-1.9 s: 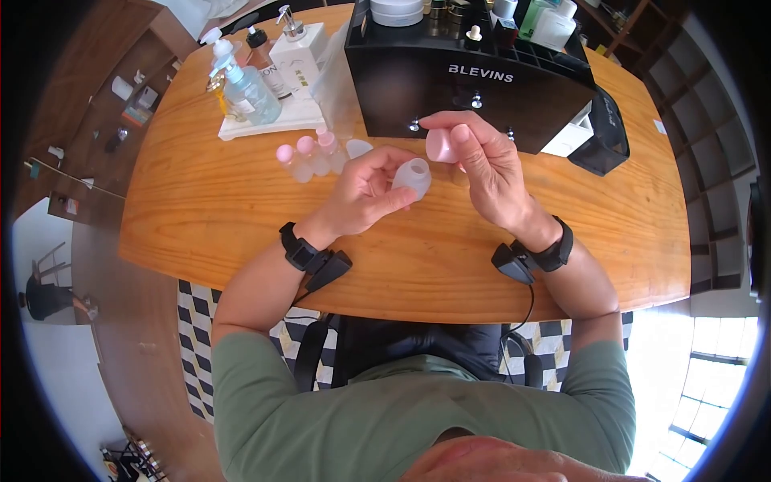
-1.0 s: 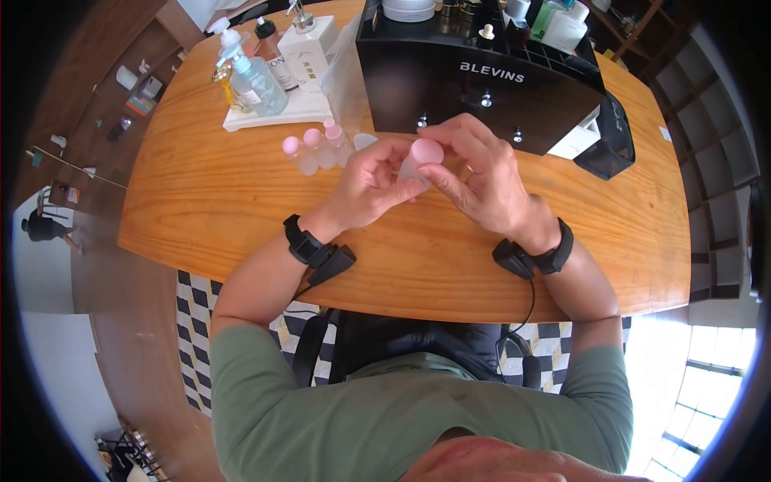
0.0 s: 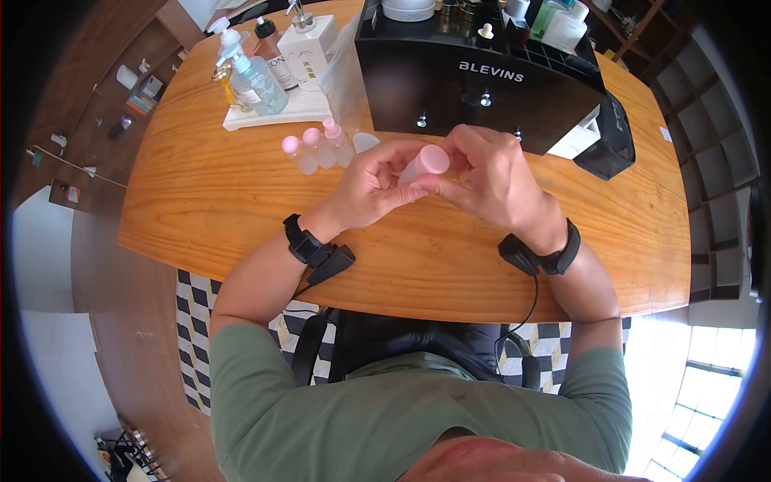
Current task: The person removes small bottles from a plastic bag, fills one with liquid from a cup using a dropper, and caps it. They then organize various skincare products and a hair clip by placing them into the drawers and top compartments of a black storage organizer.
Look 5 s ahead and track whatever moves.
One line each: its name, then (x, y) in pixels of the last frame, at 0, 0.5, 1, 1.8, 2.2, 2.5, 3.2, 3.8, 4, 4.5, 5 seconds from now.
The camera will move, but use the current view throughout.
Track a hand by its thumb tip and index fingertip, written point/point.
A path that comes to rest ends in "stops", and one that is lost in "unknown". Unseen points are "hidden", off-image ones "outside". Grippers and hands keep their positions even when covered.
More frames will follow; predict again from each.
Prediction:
frosted squeeze bottle: (414, 172) (414, 175) (415, 176) (416, 184) (417, 184) (417, 186) (417, 187) (416, 183) (415, 191) (417, 205) (416, 198)
pink bottle cap: (432, 160) (433, 165) (434, 165) (437, 174) (440, 175) (439, 176) (439, 181) (435, 177) (436, 181) (437, 201) (438, 195)
left hand: (425, 192)/(433, 151) (425, 194)/(435, 156) (425, 197)/(435, 155) (428, 201)/(437, 171) (428, 204)/(437, 175) (428, 205)/(437, 176) (429, 208)/(437, 179) (428, 206)/(440, 182) (427, 208)/(439, 186) (426, 226)/(435, 211) (422, 217)/(436, 198)
right hand: (425, 185)/(449, 154) (438, 179)/(440, 156) (442, 178)/(445, 154) (440, 189)/(444, 163) (437, 190)/(445, 167) (431, 198)/(444, 173) (440, 199)/(433, 164) (428, 198)/(439, 176) (430, 198)/(441, 176) (430, 227)/(435, 208) (429, 212)/(441, 186)

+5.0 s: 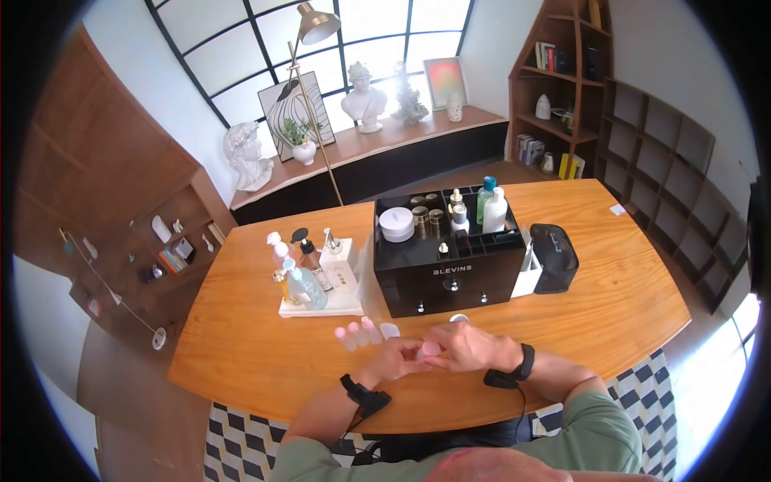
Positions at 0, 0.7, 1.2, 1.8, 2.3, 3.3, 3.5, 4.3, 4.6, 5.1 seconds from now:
frosted squeeze bottle: (423, 354) (427, 357) (448, 330) (512, 285) (524, 296) (561, 295) stops
pink bottle cap: (431, 348) (438, 352) (467, 324) (524, 301) (537, 303) (555, 306) stops
frosted squeeze bottle: (389, 330) (389, 330) (389, 330) (389, 330) (389, 330) (399, 337) (410, 334) (459, 365) (456, 367) (449, 370)
left hand: (429, 364)/(436, 351) (429, 368)/(438, 351) (425, 368)/(434, 355) (415, 339)/(410, 340) (398, 325)/(400, 320) (395, 332)/(401, 327) (403, 336)/(407, 331) (467, 379)/(469, 357) (473, 381)/(475, 367) (466, 385)/(472, 374)
right hand: (429, 358)/(433, 344) (433, 364)/(434, 348) (465, 329)/(469, 324) (527, 287)/(514, 294) (519, 309)/(522, 301) (574, 290)/(585, 275) (586, 283)/(592, 272) (455, 366)/(456, 335) (453, 371)/(459, 348) (449, 375)/(457, 355)

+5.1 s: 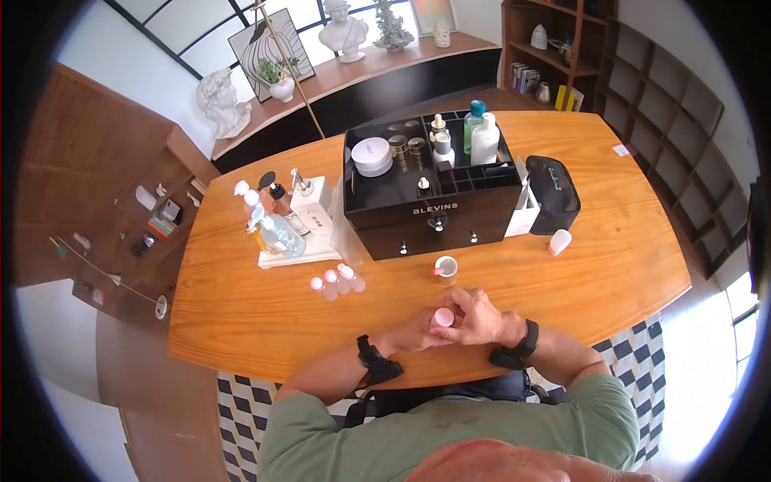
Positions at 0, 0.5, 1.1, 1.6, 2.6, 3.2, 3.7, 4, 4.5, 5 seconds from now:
pink bottle cap: (443, 317) (438, 318) (438, 318) (440, 318) (440, 317) (444, 290) (477, 241) (471, 247) (474, 260) (479, 263)
left hand: (455, 340)/(461, 327) (455, 337)/(462, 319) (455, 339)/(457, 324) (455, 340)/(459, 327) (455, 340)/(462, 322) (451, 335)/(451, 326) (448, 328)/(439, 323) stops
right hand: (434, 332)/(443, 308) (436, 328)/(435, 301) (442, 338)/(430, 298) (444, 327)/(429, 286) (440, 333)/(431, 291) (448, 320)/(447, 294) (481, 256)/(483, 255) (476, 257)/(484, 260) (483, 265)/(489, 266) (484, 272)/(493, 268)

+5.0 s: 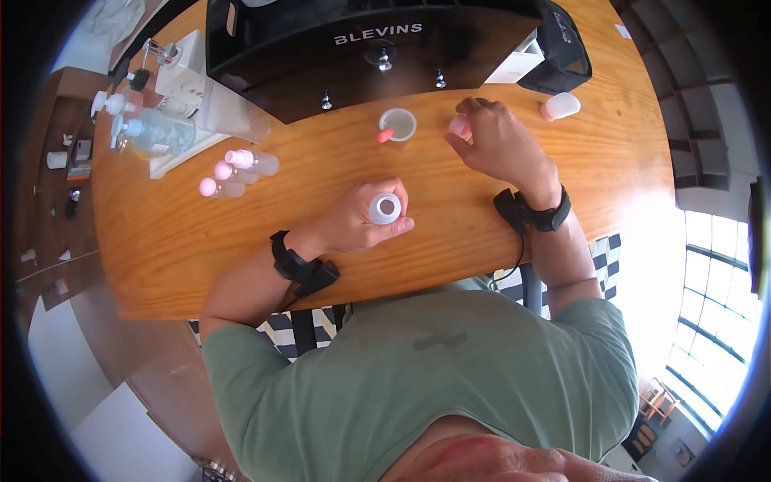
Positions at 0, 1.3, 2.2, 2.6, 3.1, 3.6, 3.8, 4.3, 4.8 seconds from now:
frosted squeeze bottle: (384, 208) (387, 211) (383, 203) (383, 204) (372, 188) (369, 185) (371, 188) (373, 191) (375, 193)
dropper with red bulb: (385, 135) (418, 128) (431, 127) stops
left hand: (411, 225)/(396, 217) (413, 227)/(397, 219) (411, 220)/(396, 213) (411, 220)/(396, 213) (401, 198)/(387, 196) (399, 192)/(385, 190) (401, 195)/(387, 193) (402, 200)/(388, 195) (402, 202)/(387, 198)
right hand: (456, 134)/(469, 128) (413, 136)/(412, 117) (425, 130)/(432, 123) (427, 131)/(432, 125) (428, 131)/(431, 126) (422, 137)/(431, 132) (420, 139)/(433, 134) (419, 138)/(431, 134) (419, 136)/(428, 128)

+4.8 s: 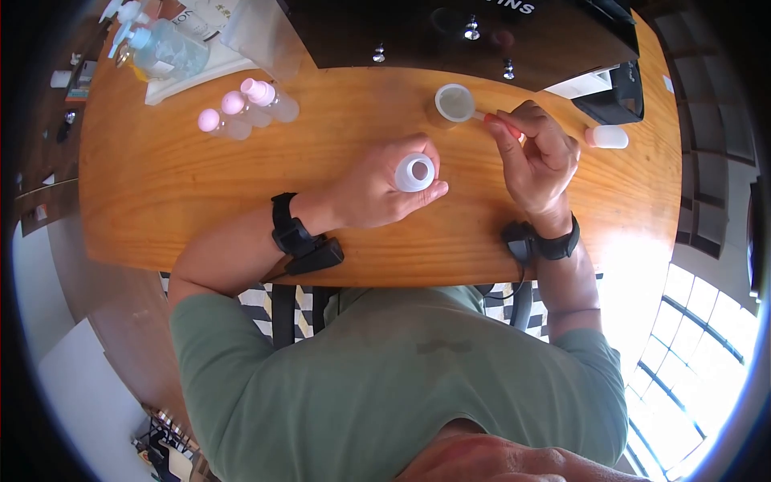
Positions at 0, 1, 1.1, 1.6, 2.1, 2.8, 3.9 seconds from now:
dropper with red bulb: (495, 122) (496, 121) (493, 119) (502, 125) (507, 129) (506, 133) (516, 166)
right hand: (484, 123)/(497, 118) (483, 123)/(494, 115) (487, 121)/(497, 113) (491, 121)/(499, 116) (494, 125)/(504, 126) (493, 131)/(505, 131) (524, 169)/(526, 152)

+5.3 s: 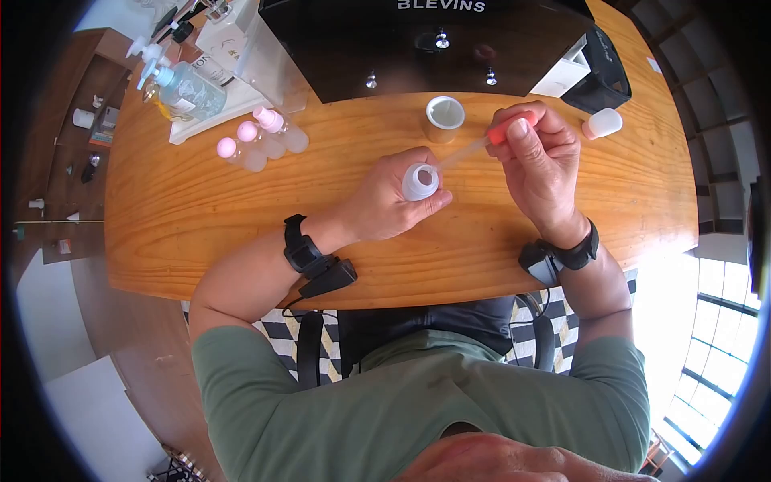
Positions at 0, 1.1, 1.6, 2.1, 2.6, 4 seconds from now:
pink bottle cap: (508, 137) (508, 137) (508, 137) (508, 137) (508, 137) (435, 187)
dropper with red bulb: (498, 134) (489, 114) (516, 129) (484, 111) (459, 125) (459, 125)
left hand: (449, 199)/(431, 196) (451, 199)/(433, 194) (449, 198)/(430, 196) (449, 200)/(432, 195) (450, 198)/(433, 195) (457, 216)/(474, 154)
right hand: (515, 124)/(508, 121) (481, 114)/(490, 111) (515, 130)/(515, 112) (483, 119)/(486, 100) (509, 125)/(506, 83) (431, 222)/(439, 172)

